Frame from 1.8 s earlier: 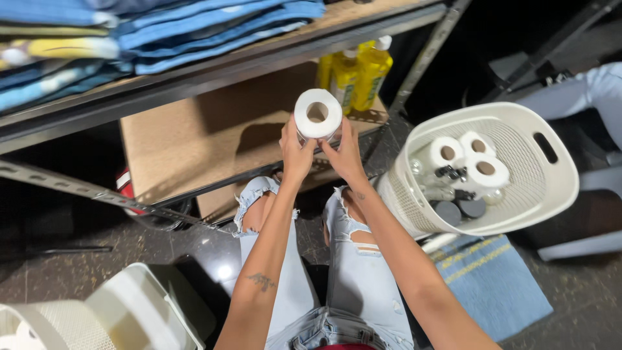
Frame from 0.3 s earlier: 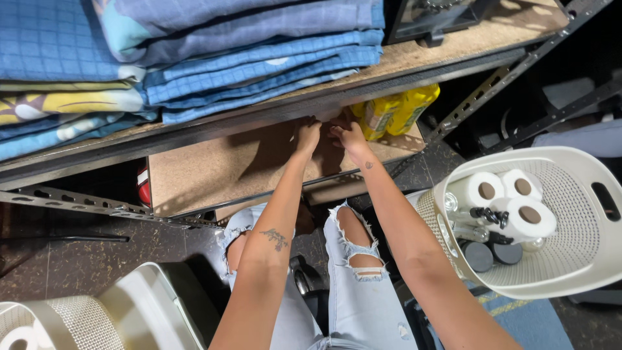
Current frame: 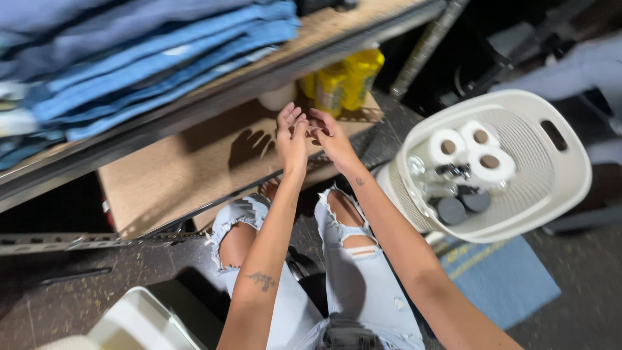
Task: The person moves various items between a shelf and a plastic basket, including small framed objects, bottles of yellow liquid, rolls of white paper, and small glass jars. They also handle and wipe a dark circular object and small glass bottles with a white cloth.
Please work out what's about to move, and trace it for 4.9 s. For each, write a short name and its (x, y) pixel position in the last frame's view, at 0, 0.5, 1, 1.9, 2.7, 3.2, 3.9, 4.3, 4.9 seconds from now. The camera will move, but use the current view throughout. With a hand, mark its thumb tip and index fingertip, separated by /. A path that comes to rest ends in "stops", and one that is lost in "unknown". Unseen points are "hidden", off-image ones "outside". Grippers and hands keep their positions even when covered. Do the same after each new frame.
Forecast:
white toilet paper roll: (490, 166) (490, 166) (502, 164) (527, 156) (393, 113) (296, 120) (288, 105) stops
left hand: (304, 124)/(291, 105) (475, 155)/(482, 133) (487, 158)/(479, 139) (495, 171)/(506, 138) (386, 150)/(367, 99) (289, 144)/(272, 112) (273, 113)/(262, 105) (270, 109)/(260, 105) (285, 128)/(276, 116)
right hand: (312, 130)/(309, 109) (518, 156)/(526, 141) (513, 185)/(524, 173) (529, 182)/(567, 150) (404, 145)/(428, 98) (303, 144)/(311, 114) (289, 121)/(308, 98) (286, 121)/(307, 97) (310, 137)/(322, 113)

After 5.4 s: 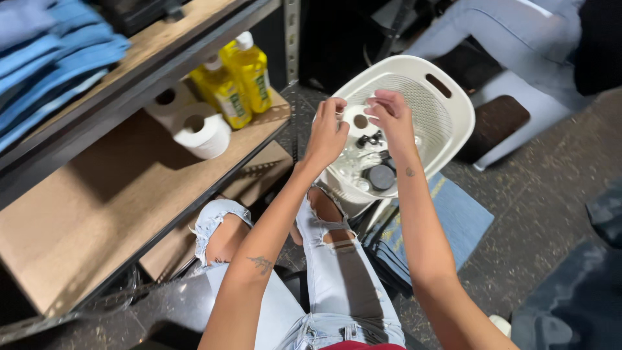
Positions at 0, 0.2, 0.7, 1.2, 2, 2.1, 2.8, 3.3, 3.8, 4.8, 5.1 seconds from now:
white toilet paper roll: (359, 122) (359, 122) (356, 128) (362, 123) (330, 88) (290, 87) (167, 113) (168, 124) (162, 118) (152, 107) (152, 107)
left hand: (344, 125)/(344, 107) (359, 117)/(347, 108) (351, 119)/(342, 131) (361, 112)/(347, 122) (319, 101)/(304, 96) (278, 108)/(260, 98) (144, 125)/(141, 125) (127, 111)/(123, 113) (171, 132)/(173, 137) (361, 112)/(354, 104) (369, 117)/(366, 109)
right hand: (372, 103)/(376, 93) (400, 110)/(400, 111) (377, 114)/(375, 134) (383, 111)/(378, 126) (361, 97)/(360, 83) (325, 102)/(320, 81) (189, 110)/(194, 107) (158, 114)/(169, 112) (177, 127)/(172, 112) (404, 118)/(406, 112) (396, 121)/(390, 110)

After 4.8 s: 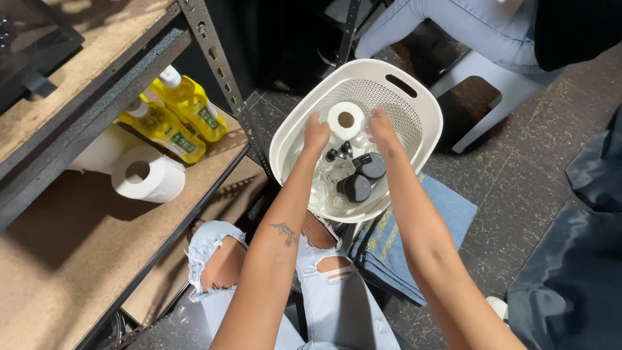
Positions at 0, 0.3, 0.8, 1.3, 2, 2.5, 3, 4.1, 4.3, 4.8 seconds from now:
white toilet paper roll: (346, 121) (346, 123) (348, 104) (284, 108) (115, 162) (115, 167) (115, 166) (103, 168) stops
left hand: (325, 123)/(318, 112) (335, 126)/(331, 116) (337, 130)/(329, 97) (277, 171)/(228, 122) (97, 206)/(82, 200) (103, 200)/(90, 188) (110, 190)/(95, 179) (191, 180)/(173, 157) (287, 175)/(281, 149) (321, 169)/(325, 148)
right hand: (371, 120)/(373, 112) (364, 124)/(356, 112) (363, 123)/(362, 96) (282, 168)/(301, 108) (100, 211)/(113, 153) (98, 202)/(109, 159) (98, 200)/(114, 163) (230, 163)/(245, 131) (312, 142)/(320, 121) (336, 164)/(335, 154)

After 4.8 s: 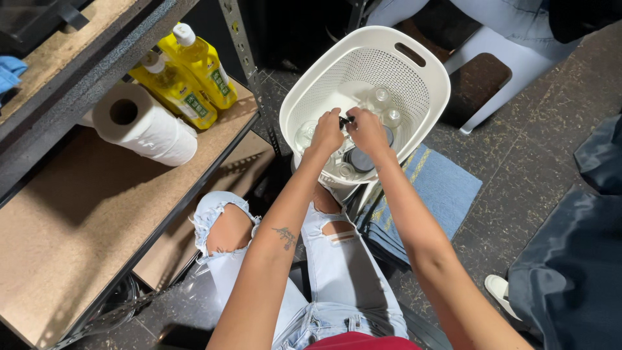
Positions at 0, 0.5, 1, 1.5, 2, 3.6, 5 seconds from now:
clear bottle with black pump: (345, 126) (344, 126) (336, 105) (226, 158) (131, 199) hidden (80, 149)
left hand: (334, 130)/(338, 110) (335, 129)/(340, 110) (344, 122)/(332, 104) (220, 181)/(198, 155) (118, 215)/(104, 212) (127, 202)/(122, 186) outside
right hand: (349, 125)/(348, 116) (345, 124)/(351, 121) (340, 108)/(351, 93) (225, 181)/(221, 160) (136, 206)/(132, 194) (146, 201)/(131, 185) outside

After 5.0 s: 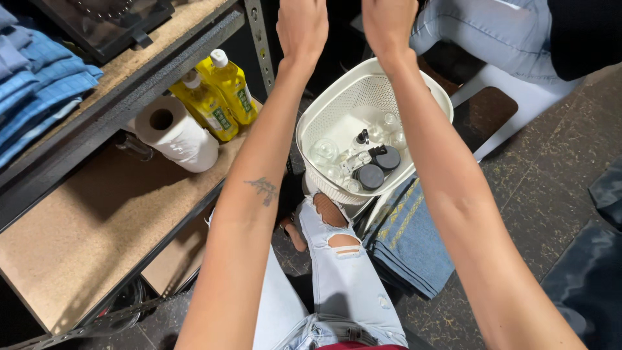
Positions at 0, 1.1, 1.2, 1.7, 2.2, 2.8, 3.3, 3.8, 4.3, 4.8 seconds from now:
clear bottle with black pump: (358, 145) (354, 132) (353, 127) (246, 154) (152, 182) (167, 174) (166, 178) (147, 168) stops
clear bottle with black pump: (358, 161) (358, 161) (358, 161) (358, 161) (358, 161) (358, 161) (358, 161) (358, 161) (358, 161) (359, 134)
left hand: outside/(305, 7) (353, 140)/(352, 121) (359, 136)/(354, 114) (255, 160)/(237, 147) (160, 186)/(137, 188) (165, 178)/(161, 177) (159, 183)/(150, 184) (225, 181)/(220, 168) (354, 118)/(348, 113) (348, 120)/(348, 139)
right hand: outside/(371, 8) (352, 133)/(354, 118) (353, 127)/(355, 106) (260, 148)/(253, 130) (163, 199)/(154, 180) (163, 187)/(163, 173) (158, 192)/(167, 178) (229, 190)/(211, 177) (353, 120)/(353, 115) (352, 147)/(364, 143)

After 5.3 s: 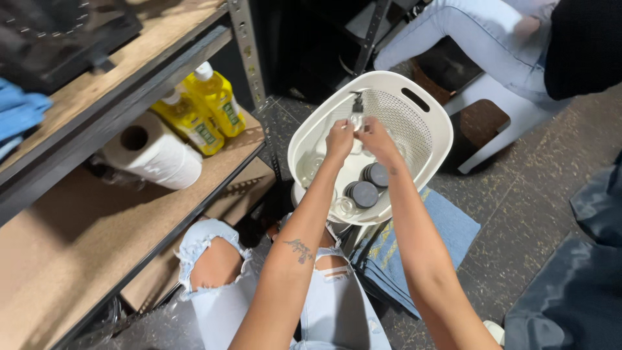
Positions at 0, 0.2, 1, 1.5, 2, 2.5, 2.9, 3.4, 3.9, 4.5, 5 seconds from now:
clear bottle with black pump: (357, 119) (351, 120) (121, 232) (121, 214) (130, 204) stops
left hand: (352, 122)/(348, 120) (348, 122)/(336, 108) (125, 237)/(107, 224) (129, 217)/(120, 213) (137, 209)/(122, 208) (141, 216)/(126, 214) (160, 230)/(139, 226) (237, 228)/(220, 205) (349, 234)/(344, 204) (392, 158)/(384, 124) (365, 167)/(360, 157)
right hand: (350, 131)/(360, 123) (347, 130)/(354, 117) (139, 230)/(118, 205) (128, 219)/(123, 206) (134, 215)/(137, 211) (129, 225)/(137, 212) (148, 240)/(155, 215) (220, 233)/(223, 210) (338, 231)/(341, 207) (400, 162)/(418, 140) (367, 176)/(374, 179)

